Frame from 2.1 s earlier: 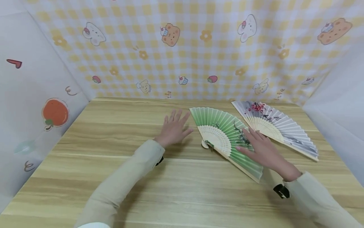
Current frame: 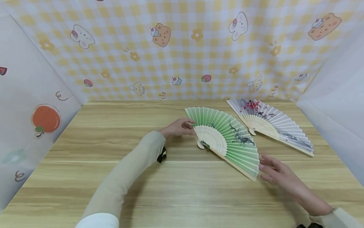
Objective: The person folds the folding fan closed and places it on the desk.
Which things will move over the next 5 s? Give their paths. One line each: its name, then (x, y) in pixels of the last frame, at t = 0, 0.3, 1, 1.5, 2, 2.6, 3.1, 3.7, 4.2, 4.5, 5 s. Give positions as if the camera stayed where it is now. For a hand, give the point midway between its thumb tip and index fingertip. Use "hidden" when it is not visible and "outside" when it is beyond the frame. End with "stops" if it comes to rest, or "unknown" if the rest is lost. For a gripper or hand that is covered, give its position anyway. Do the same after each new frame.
green folding fan: (223, 134) (223, 134) (224, 135) (224, 135) (226, 136) (226, 137) (225, 137) (220, 136) (211, 132) (205, 131) (198, 132)
left hand: (194, 128) (196, 135) (200, 142) (200, 144) (199, 144) (199, 145) (198, 145) (194, 145) (188, 145) (183, 145) (178, 147)
right hand: (260, 161) (261, 161) (263, 161) (262, 162) (262, 162) (257, 165) (256, 165) (251, 162) (245, 156) (241, 155) (235, 152)

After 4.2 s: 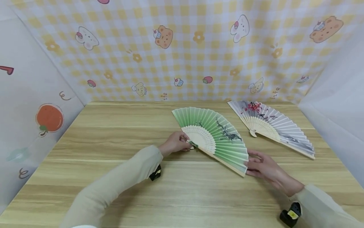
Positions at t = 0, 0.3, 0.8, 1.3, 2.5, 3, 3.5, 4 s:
green folding fan: (210, 132) (204, 132) (198, 132) (191, 131) (180, 131) stops
left hand: (188, 145) (184, 145) (179, 148) (175, 150) (168, 151) (169, 153) (169, 153) (169, 149)
right hand: (246, 158) (241, 156) (235, 153) (230, 151) (222, 146) (223, 145) stops

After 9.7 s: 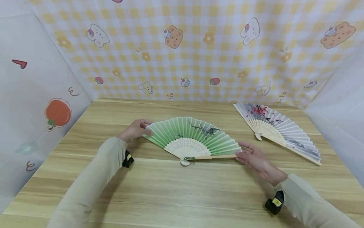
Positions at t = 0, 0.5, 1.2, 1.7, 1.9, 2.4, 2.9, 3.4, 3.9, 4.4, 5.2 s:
green folding fan: (189, 138) (189, 139) (191, 136) (193, 133) (194, 133) (195, 130) (196, 122) (197, 118) (197, 116) (196, 112) (196, 117)
left hand: (150, 129) (149, 131) (147, 131) (148, 130) (148, 130) (148, 130) (146, 124) (144, 120) (143, 118) (138, 117) (141, 119)
right hand: (237, 149) (237, 148) (240, 147) (241, 143) (242, 142) (246, 138) (250, 131) (254, 129) (254, 126) (254, 121) (251, 121)

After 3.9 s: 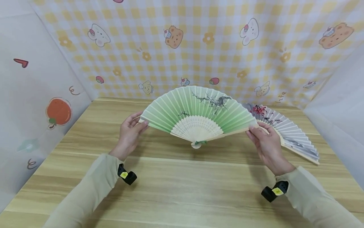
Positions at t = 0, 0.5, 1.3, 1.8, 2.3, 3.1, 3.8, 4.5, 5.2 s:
green folding fan: (197, 115) (195, 111) (195, 116) (195, 118) (195, 124) (195, 132) (194, 136) (195, 141) (194, 145)
left hand: (143, 117) (138, 116) (141, 118) (142, 119) (145, 121) (150, 122) (153, 121) (157, 124) (161, 124)
right hand: (253, 125) (252, 120) (250, 120) (248, 121) (247, 121) (239, 123) (234, 123) (231, 125) (228, 126)

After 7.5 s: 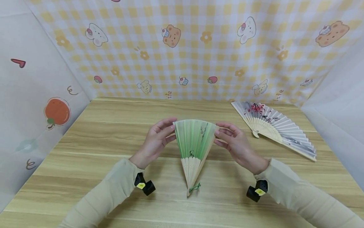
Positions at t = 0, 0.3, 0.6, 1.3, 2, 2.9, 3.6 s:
left hand: (173, 124) (174, 124) (174, 125) (178, 125) (183, 127) (184, 127) (187, 128)
right hand: (214, 129) (214, 129) (213, 129) (209, 129) (208, 130) (206, 130) (204, 129)

